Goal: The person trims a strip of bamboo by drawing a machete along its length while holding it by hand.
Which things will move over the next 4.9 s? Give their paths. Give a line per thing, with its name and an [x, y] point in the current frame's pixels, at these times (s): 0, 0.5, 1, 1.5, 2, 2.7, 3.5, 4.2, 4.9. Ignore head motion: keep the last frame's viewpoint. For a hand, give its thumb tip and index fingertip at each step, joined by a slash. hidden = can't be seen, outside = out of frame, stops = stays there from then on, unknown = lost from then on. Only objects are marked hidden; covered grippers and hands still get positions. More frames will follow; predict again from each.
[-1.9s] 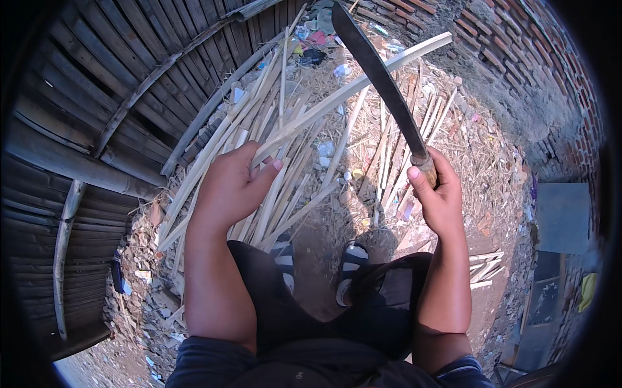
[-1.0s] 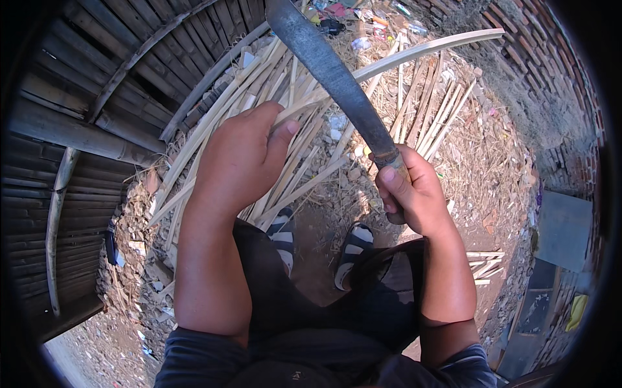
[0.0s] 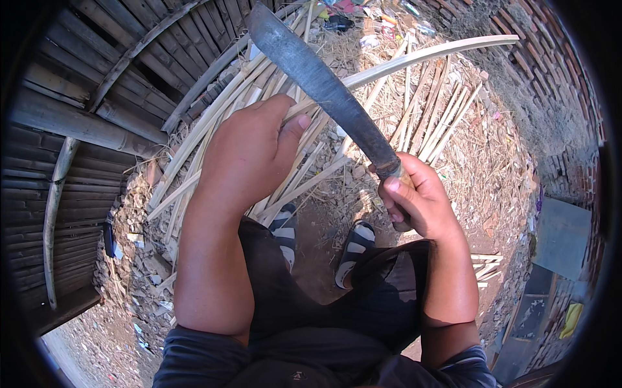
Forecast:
machete with wooden handle: [339, 105] [346, 100] [327, 110] [345, 87] [323, 104] [321, 105] [331, 104] [315, 120] [353, 95]
long pale bamboo strip: [313, 103] [317, 102] [328, 91] [322, 95] [322, 88] [333, 95] [338, 86] [335, 102] [363, 81]
left hand: [303, 120]/[285, 117] [303, 120]/[285, 121] [302, 121]/[287, 116] [303, 121]/[284, 116] [301, 125]/[285, 116] [295, 126]/[287, 122] [298, 124]/[282, 125] [311, 132]/[300, 140] [305, 134]/[294, 149]
right hand: [383, 181]/[373, 166] [386, 180]/[375, 163] [381, 184]/[377, 167] [390, 178]/[396, 152] [388, 176]/[402, 145] [393, 173]/[404, 146] [394, 171]/[407, 147] [392, 172]/[404, 145] [416, 163]/[429, 141]

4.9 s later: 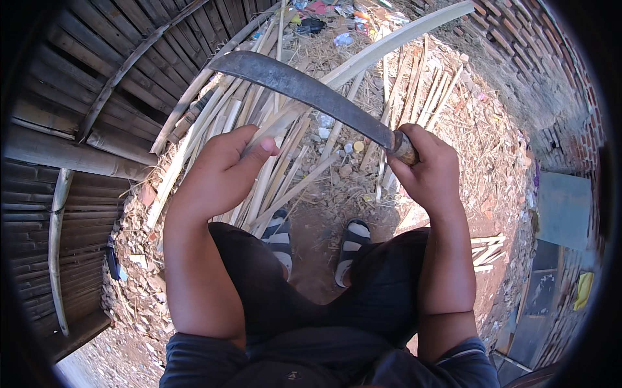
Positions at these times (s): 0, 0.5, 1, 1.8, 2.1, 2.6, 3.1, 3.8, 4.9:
machete with wooden handle: [321, 97] [320, 105] [341, 81] [312, 113] [331, 98] [327, 89] [336, 89] [310, 107] [311, 103]
long pale bamboo strip: [326, 82] [326, 89] [318, 93] [313, 94] [302, 104] [309, 88] [297, 86] [303, 82] [306, 79]
left hand: [275, 142]/[269, 158] [270, 139]/[262, 160] [269, 135]/[259, 159] [275, 139]/[256, 146] [274, 139]/[254, 146] [272, 138]/[255, 141] [270, 139]/[254, 138] stops
right hand: [393, 155]/[403, 132] [399, 152]/[407, 131] [404, 147]/[413, 127] [392, 159]/[399, 137] [399, 156]/[406, 135] [380, 170]/[386, 148] [379, 155]/[371, 147] [368, 167]/[360, 157] [374, 168]/[371, 151]

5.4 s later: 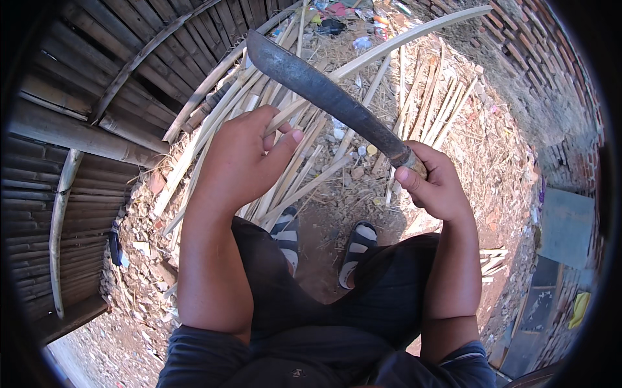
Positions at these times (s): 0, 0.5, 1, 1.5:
machete with wooden handle: [335, 101] [316, 110] [313, 114] [325, 105]
long pale bamboo strip: [332, 77] [322, 80] [321, 83] [333, 89]
left hand: [296, 135]/[277, 132] [294, 137]/[277, 131] [299, 139]/[284, 130] [302, 149]/[281, 143]
right hand: [392, 172]/[389, 153] [385, 173]/[397, 139] [394, 168]/[402, 138] [404, 158]/[412, 132]

